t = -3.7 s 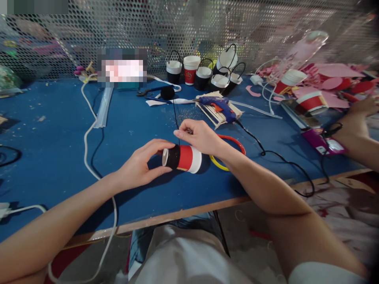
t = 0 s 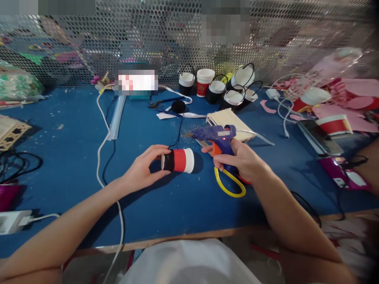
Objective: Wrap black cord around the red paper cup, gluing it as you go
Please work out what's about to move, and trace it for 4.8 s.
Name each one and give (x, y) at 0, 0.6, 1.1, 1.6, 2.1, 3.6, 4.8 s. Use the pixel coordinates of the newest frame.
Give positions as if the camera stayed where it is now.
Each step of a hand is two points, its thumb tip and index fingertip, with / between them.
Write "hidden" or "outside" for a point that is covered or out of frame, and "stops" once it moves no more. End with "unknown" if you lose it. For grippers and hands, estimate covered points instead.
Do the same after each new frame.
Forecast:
blue hot glue gun: (216, 136) (213, 148) (213, 155) (210, 160) (209, 164) (211, 161) (212, 161)
left hand: (168, 172)/(171, 154) (168, 168)/(171, 151) (168, 168)/(171, 148) (168, 168)/(172, 148) (168, 168)/(171, 147) (168, 170)/(172, 155) (166, 170)/(175, 161)
right hand: (214, 156)/(209, 148) (207, 161)/(203, 162) (206, 166)/(208, 167) (204, 168)/(203, 168) (204, 171)/(205, 172) (208, 168)/(207, 169) (208, 167)/(205, 168)

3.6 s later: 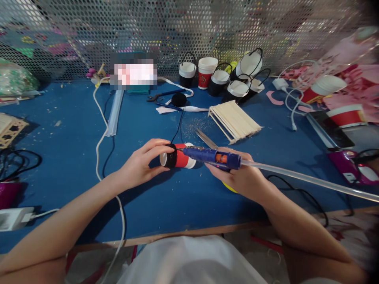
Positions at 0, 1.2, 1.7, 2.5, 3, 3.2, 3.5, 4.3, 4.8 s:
blue hot glue gun: (214, 157) (214, 156) (215, 160) (212, 163) (214, 160) (214, 159) (214, 158) (244, 118) (235, 119)
right hand: (210, 164)/(209, 165) (210, 163)/(208, 164) (210, 167)/(209, 168) (208, 170)/(216, 172) (210, 166)/(208, 168) (210, 166)/(207, 167) (211, 163)/(207, 165) (235, 128)/(243, 135) (241, 120)/(243, 122)

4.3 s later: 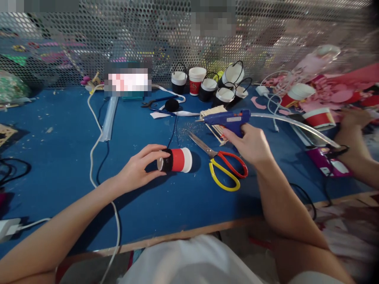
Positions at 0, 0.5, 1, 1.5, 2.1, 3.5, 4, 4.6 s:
red and white paper cup wrapped in black cord: (175, 161) (176, 161) (181, 170) (180, 169) (183, 173) stops
black cord: (174, 129) (174, 129) (174, 138) (185, 135) (182, 137) (178, 140) (176, 140) (175, 131)
left hand: (165, 171)/(168, 156) (165, 172)/(169, 157) (169, 180)/(175, 165) (170, 181)/(171, 157) (171, 186)/(176, 163) (172, 181)/(174, 158) (172, 183)/(178, 161) (169, 183)/(176, 163)
right hand: (223, 130)/(231, 136) (229, 123)/(231, 124) (168, 151)/(173, 160) (181, 138)/(184, 144) (179, 140)/(185, 147) (175, 149)/(181, 154) (173, 150)/(178, 155) (206, 125)/(208, 131)

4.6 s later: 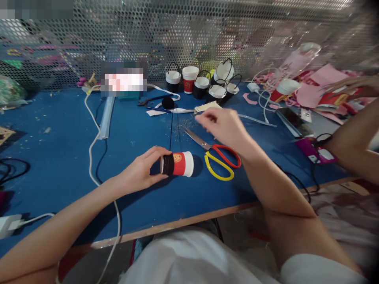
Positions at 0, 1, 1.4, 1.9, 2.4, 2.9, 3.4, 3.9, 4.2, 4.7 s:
red and white paper cup wrapped in black cord: (177, 164) (175, 157) (170, 152) (169, 149) (168, 150) (171, 153) stops
blue hot glue gun: (213, 115) (215, 116) (203, 139) (199, 145) (198, 150) (200, 146) stops
left hand: (167, 174)/(172, 155) (166, 167)/(170, 152) (164, 162)/(165, 148) (163, 162)/(165, 146) (163, 159)/(162, 144) (164, 164)/(166, 148) (164, 164)/(168, 152) (164, 164)/(169, 154) (165, 164)/(168, 150) (165, 164)/(168, 148)
right hand: (199, 118)/(201, 124) (214, 131)/(215, 129) (195, 149)/(195, 147) (196, 153)/(196, 152) (197, 157)/(195, 156) (198, 150)/(197, 152) (200, 151)/(199, 152) (202, 151)/(198, 154) stops

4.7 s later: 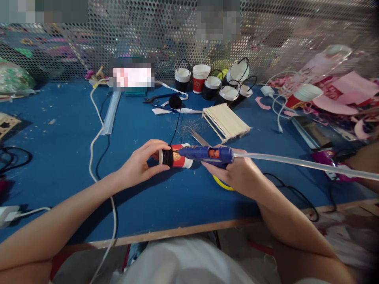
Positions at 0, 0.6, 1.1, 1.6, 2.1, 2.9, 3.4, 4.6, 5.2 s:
left hand: (167, 168)/(171, 150) (167, 165)/(169, 148) (168, 166)/(169, 148) (167, 161)/(166, 147) (167, 161)/(166, 146) (168, 164)/(167, 147) (169, 168)/(171, 150) (167, 169)/(172, 158) (169, 170)/(171, 151)

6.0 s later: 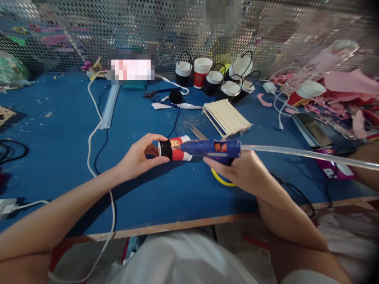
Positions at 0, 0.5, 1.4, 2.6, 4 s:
red and white paper cup wrapped in black cord: (175, 149) (176, 151) (182, 166) stops
blue hot glue gun: (213, 149) (238, 111) (233, 121) stops
black cord: (176, 121) (176, 121) (178, 131) (182, 131) (179, 132)
left hand: (167, 160)/(166, 142) (167, 162)/(169, 144) (171, 176)/(178, 161) (171, 177)/(178, 156) (172, 176)/(181, 155)
right hand: (208, 159)/(210, 158) (231, 119)/(241, 129) (177, 146)/(177, 150) (178, 141)/(185, 144) (177, 147)/(180, 150)

